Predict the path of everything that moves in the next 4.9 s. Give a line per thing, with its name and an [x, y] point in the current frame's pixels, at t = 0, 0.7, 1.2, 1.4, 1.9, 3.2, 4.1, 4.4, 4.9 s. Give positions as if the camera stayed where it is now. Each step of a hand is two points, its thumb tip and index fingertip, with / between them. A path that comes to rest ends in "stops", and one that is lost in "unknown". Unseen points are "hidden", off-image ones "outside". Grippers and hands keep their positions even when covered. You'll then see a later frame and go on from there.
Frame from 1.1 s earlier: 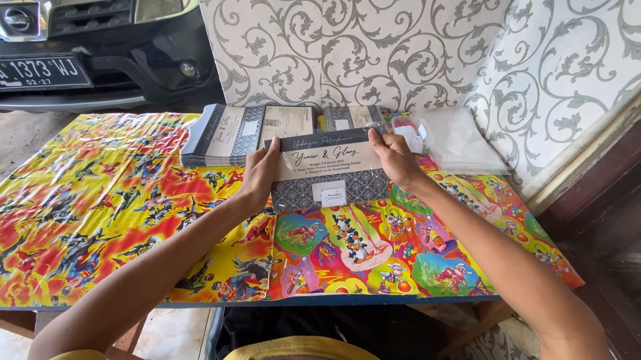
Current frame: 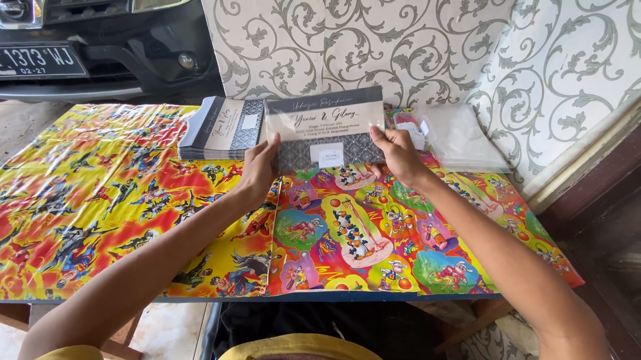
wedding invitation in clear plastic sleeve: [325, 128] [330, 130] [338, 148] [339, 154] [320, 132] [346, 121] [364, 120] stops
left hand: [279, 132]/[287, 147] [273, 131]/[281, 145] [285, 143]/[289, 156] [286, 144]/[290, 159] [267, 138]/[276, 148] [279, 145]/[283, 151] [307, 181]/[311, 180] stops
right hand: [370, 127]/[367, 151] [370, 129]/[372, 154] [385, 123]/[384, 141] [389, 112]/[387, 132] [398, 119]/[391, 95] [381, 140]/[379, 142] [371, 156]/[364, 152] stops

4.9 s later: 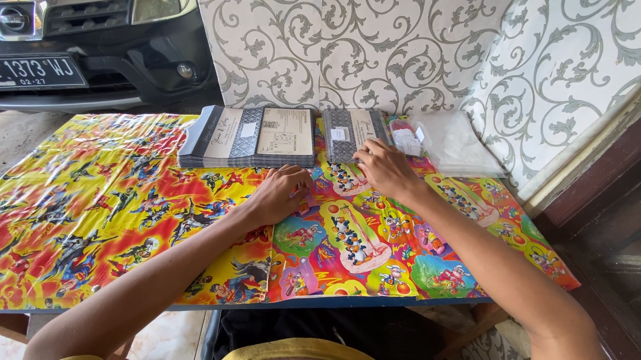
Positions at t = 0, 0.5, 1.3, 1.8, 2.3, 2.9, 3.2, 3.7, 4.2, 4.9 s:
grey and cream foldable wedding invitation: [247, 131] [247, 131] [247, 131] [247, 131] [249, 129] [254, 133] [286, 142] [331, 165] [336, 167] [327, 164]
left hand: [306, 190]/[310, 188] [309, 179]/[308, 174] [279, 161]/[290, 150] [258, 166]/[281, 153] [261, 155]/[277, 147] [272, 150]/[288, 152] [294, 164]/[302, 172] [319, 197]/[321, 199] [300, 182]/[329, 173] [316, 180]/[323, 171]
right hand: [363, 163]/[358, 158] [365, 164]/[357, 153] [366, 163]/[353, 144] [358, 162]/[349, 151] [356, 162]/[350, 153] [351, 153]/[341, 137] [346, 156]/[347, 119] [340, 183]/[351, 154] [344, 178]/[349, 164] [342, 168]/[335, 167]

